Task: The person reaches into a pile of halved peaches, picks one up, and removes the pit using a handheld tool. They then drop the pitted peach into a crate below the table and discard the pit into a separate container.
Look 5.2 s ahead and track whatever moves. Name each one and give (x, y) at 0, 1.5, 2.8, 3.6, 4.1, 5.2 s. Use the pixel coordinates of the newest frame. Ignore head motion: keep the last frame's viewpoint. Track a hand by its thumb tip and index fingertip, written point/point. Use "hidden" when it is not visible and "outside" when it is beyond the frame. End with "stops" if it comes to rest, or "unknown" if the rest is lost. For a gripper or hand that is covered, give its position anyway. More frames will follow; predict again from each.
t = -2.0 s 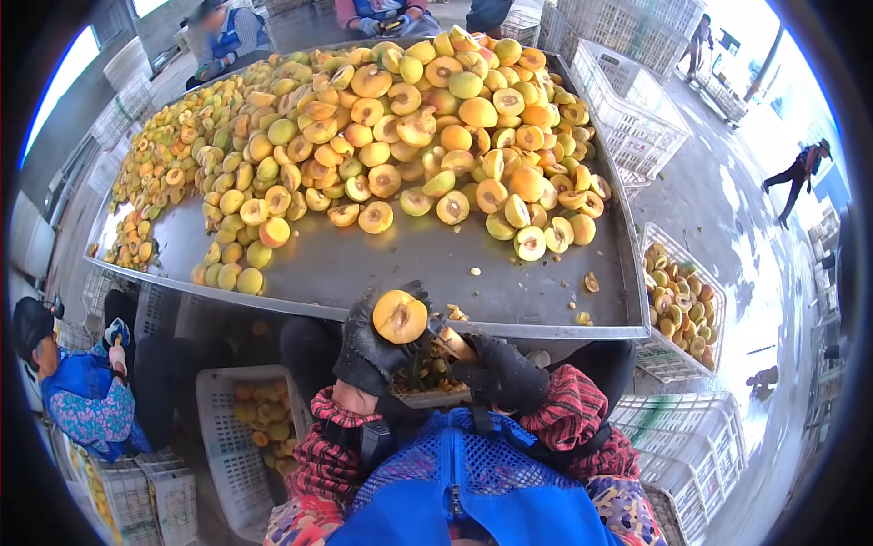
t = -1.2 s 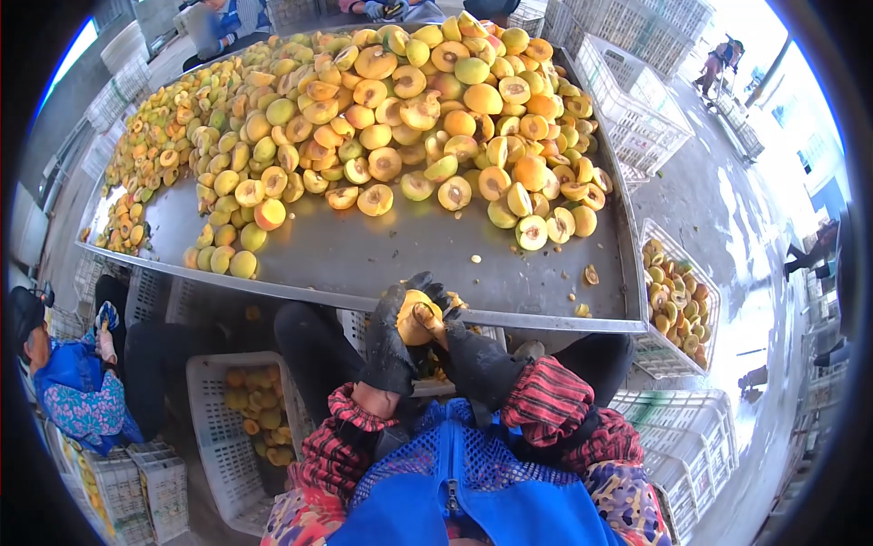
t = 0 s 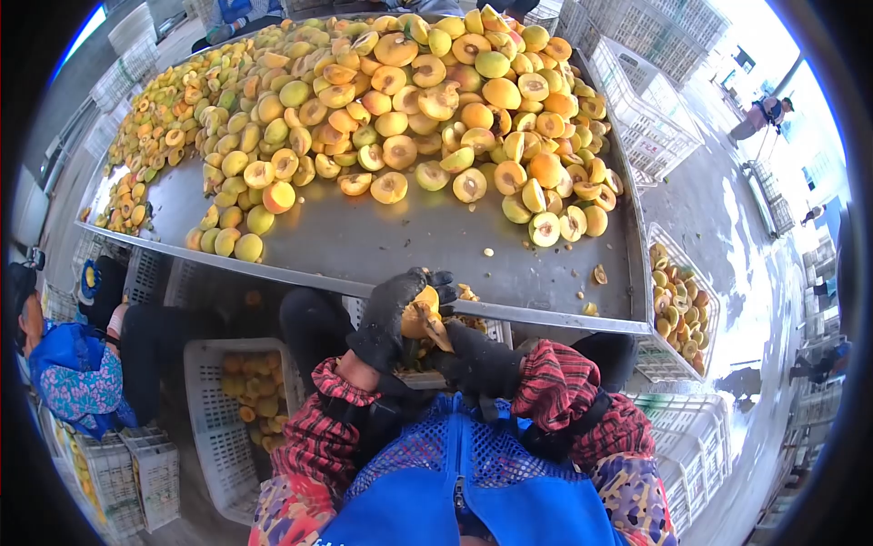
wooden-handled pitting tool: (438, 334) (423, 343) hidden (479, 295) (466, 294) (450, 316)
orange peach half: (389, 187) (389, 187) (389, 187) (422, 245) (443, 279) (443, 294)
left hand: (440, 306)/(449, 286) (420, 307)/(425, 285) (284, 223)/(282, 207) (412, 216)/(434, 209) (411, 245)/(452, 234) (436, 274)/(439, 270)
right hand: (439, 363)/(438, 349) (418, 365)/(417, 369) (442, 338)/(439, 327) (474, 323)/(470, 321) (464, 323)/(468, 310) (455, 344)/(459, 325)

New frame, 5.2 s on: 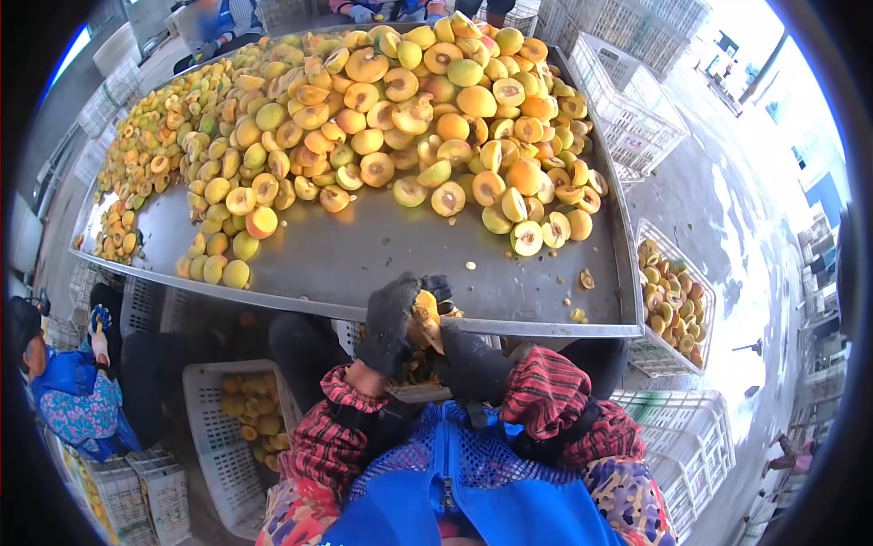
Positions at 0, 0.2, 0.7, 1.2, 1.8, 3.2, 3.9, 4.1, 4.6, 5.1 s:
wooden-handled pitting tool: (432, 334) (429, 334) (426, 334) (428, 325) (423, 325) (420, 327) (414, 328) (416, 329) (425, 330) (451, 344)
orange peach half: (424, 313) (421, 312) (418, 312) (418, 303) (416, 299) (414, 300) (411, 299) (414, 301) (402, 293) (389, 318)
left hand: (415, 295)/(419, 290) (421, 301)/(420, 289) (404, 286)/(416, 289) (395, 279)/(412, 280) (396, 276)/(416, 270) (392, 276)/(414, 266) (399, 281)/(414, 280) (398, 284)/(416, 283) (370, 273)/(407, 255) (359, 291)/(394, 269)
right hand: (438, 362)/(441, 343) (433, 364)/(436, 342) (423, 363)/(427, 345) (431, 350)/(432, 328) (417, 349)/(418, 340) (419, 347)/(417, 334) (405, 357)/(409, 354) (408, 353)/(416, 356) (423, 359)/(414, 359) (440, 372)/(438, 354)

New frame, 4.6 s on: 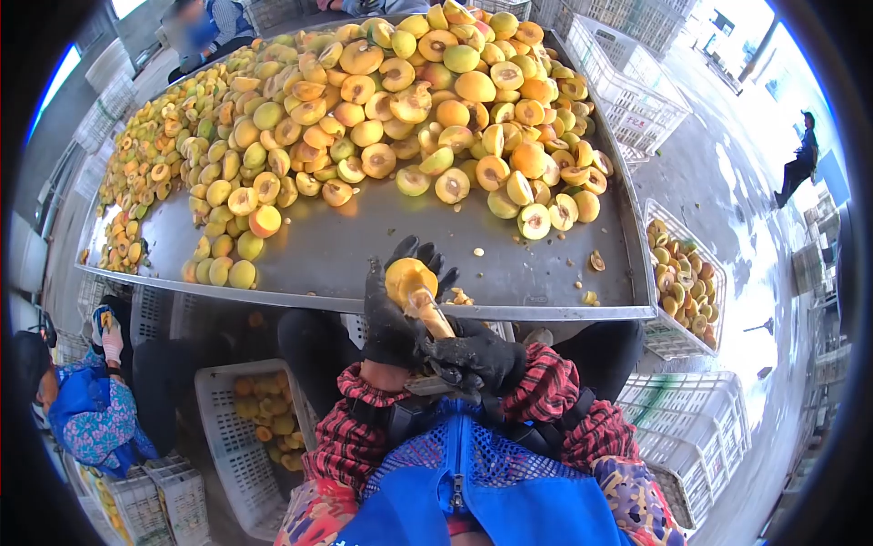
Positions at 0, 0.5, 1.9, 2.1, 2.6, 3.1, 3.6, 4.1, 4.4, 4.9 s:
wooden-handled pitting tool: (434, 318) (461, 331) (493, 299) (484, 298) (481, 302) (469, 303) (457, 309) (449, 310) (443, 309) (441, 302)
orange peach half: (409, 283) (397, 309) hidden hidden hidden hidden hidden hidden hidden hidden
yellow-green peach half: (412, 180) (412, 180) (440, 241) (454, 265) (453, 281) (453, 284) (445, 286) (434, 286) (429, 285) (424, 276)
left hand: (375, 263)/(412, 243) (365, 282)/(400, 258) (436, 243)/(438, 213) (424, 247)/(452, 231) (416, 250)/(459, 233) (420, 259)/(455, 244) (454, 277)/(456, 268) (452, 283)/(448, 276) (430, 271)/(433, 269) (428, 264)/(427, 254)
right hand: (433, 348)/(424, 349) (451, 361)/(448, 343) (488, 324)/(479, 310) (478, 329)/(475, 316) (477, 330)/(477, 322) (465, 338)/(456, 277) (453, 342)/(454, 317) (452, 338)/(446, 315) (439, 340)/(435, 319) (437, 323)/(429, 284)

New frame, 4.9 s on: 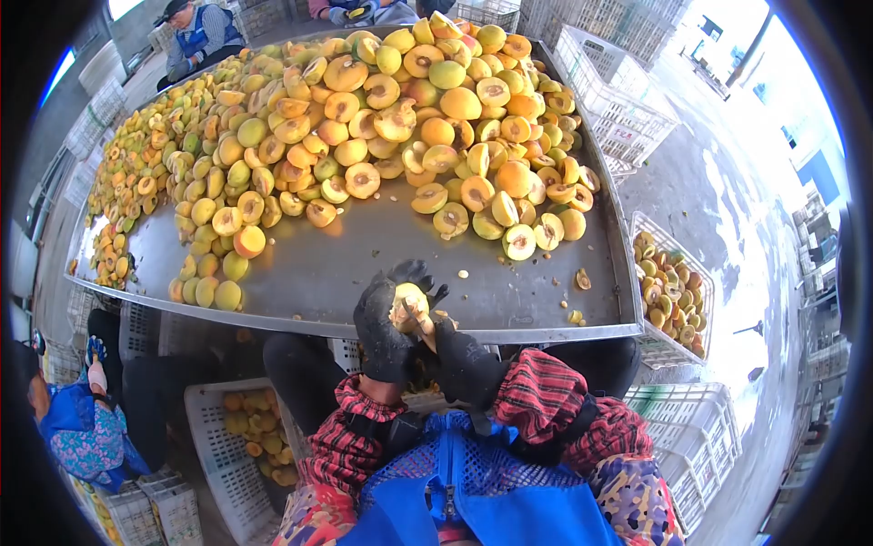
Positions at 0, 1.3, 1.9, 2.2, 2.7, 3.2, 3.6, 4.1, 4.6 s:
wooden-handled pitting tool: (426, 330) (402, 331) (408, 336) (406, 341) (397, 339) (412, 341) (422, 335) (426, 365) (430, 391)
yellow-green peach half: (408, 307) (390, 304) (395, 310) (398, 313) (384, 309) (399, 313) (407, 308) (318, 346) (239, 377)
left hand: (412, 294)/(411, 282) (396, 294)/(402, 281) (408, 309)/(410, 297) (398, 301)/(407, 300) (391, 310)/(393, 292) (401, 300)/(417, 294) (412, 297)/(417, 291) (405, 295)/(402, 292) (205, 360)/(232, 338)
right hand: (422, 350)/(413, 312) (404, 360)/(408, 345) (402, 365)/(407, 362) (402, 371)/(405, 367) (394, 365)/(397, 368) (412, 367)/(418, 358) (436, 353)/(437, 331) (451, 348)/(450, 341) (436, 411)/(443, 394)

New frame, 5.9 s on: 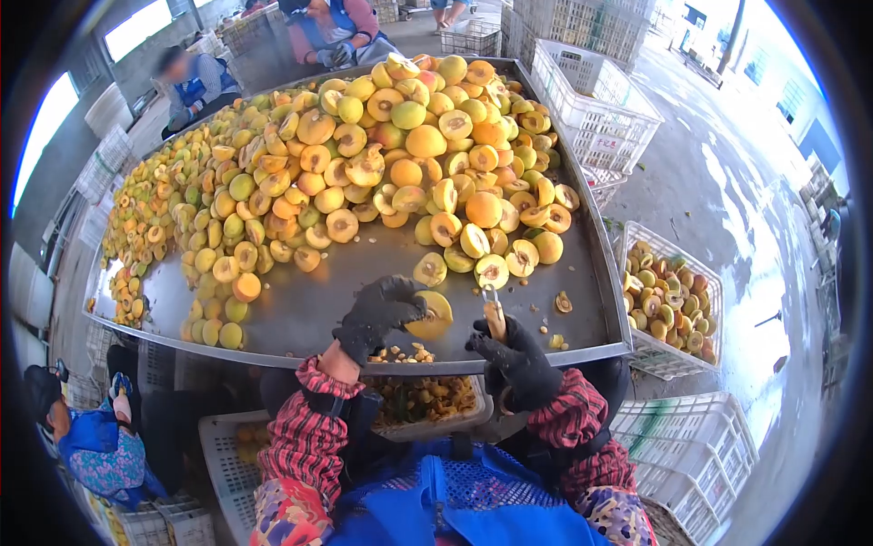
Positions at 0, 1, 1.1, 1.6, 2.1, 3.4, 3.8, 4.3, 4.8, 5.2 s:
wooden-handled pitting tool: (494, 318) (439, 362) (436, 362) (423, 359) (423, 370) (403, 378) (391, 376) (386, 377) (408, 384) (440, 397)
yellow peach half: (428, 314) (410, 347) (409, 349) (404, 349) (409, 354) (386, 349) (379, 350) (377, 351) (379, 357) (307, 384)
left hand: (416, 306)/(417, 290) (380, 320)/(418, 305) (379, 323)/(418, 307) (372, 329)/(406, 314) (408, 345)/(414, 327) (367, 331)/(389, 327) (365, 332)/(391, 327) (356, 329)/(388, 325) (363, 334)/(383, 322) (301, 376)/(297, 365)
right hand: (481, 341)/(478, 332) (432, 388)/(434, 373) (432, 386)/(436, 373) (423, 394)/(424, 361) (426, 397)/(431, 378) (402, 400)/(404, 380) (389, 405)/(397, 396) (381, 400)/(384, 399) (404, 406)/(400, 406) (432, 419)/(430, 409)

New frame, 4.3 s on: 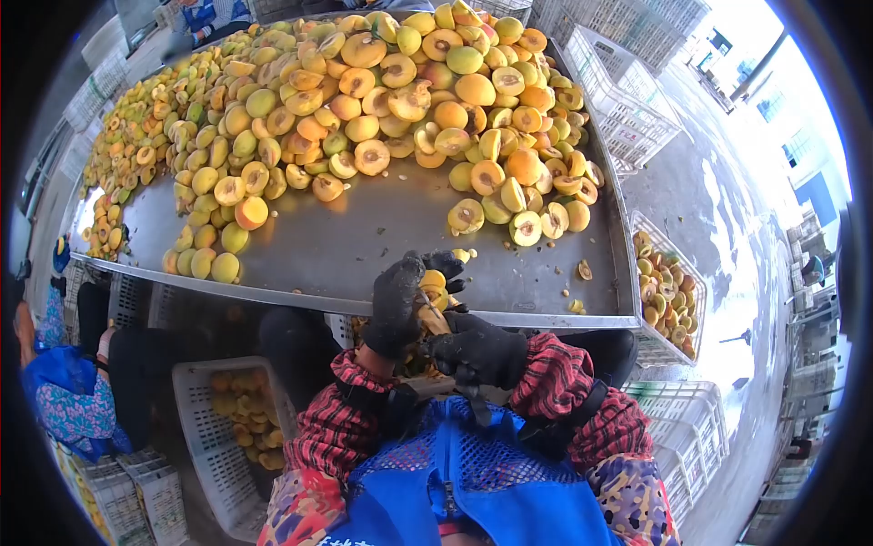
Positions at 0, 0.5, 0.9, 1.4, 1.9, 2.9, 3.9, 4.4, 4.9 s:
wooden-handled pitting tool: (434, 321) (466, 328) (479, 348) (495, 342) (527, 319) (467, 320) (442, 332) stops
yellow peach half: (431, 289) (429, 297) (340, 325) hidden hidden hidden hidden hidden hidden
yellow-green peach half: (465, 216) (465, 216) (465, 216) (465, 216) (467, 244) (443, 308) (429, 316) (426, 306) (425, 304)
left hand: (410, 263)/(442, 263) (416, 270)/(433, 260) (334, 314)/(330, 300) (394, 221)/(393, 196) (480, 233)/(483, 230) (424, 276)/(455, 260) (453, 317)/(457, 299) (429, 291)/(453, 280) (419, 287)/(447, 281)
right hand: (429, 346)/(427, 346) (462, 353)/(452, 354) (472, 371)/(464, 360) (491, 362)/(476, 353) (524, 336)/(512, 329) (463, 349)/(461, 328) (442, 358)/(442, 340) (433, 362)/(433, 360) (429, 358)/(425, 361)

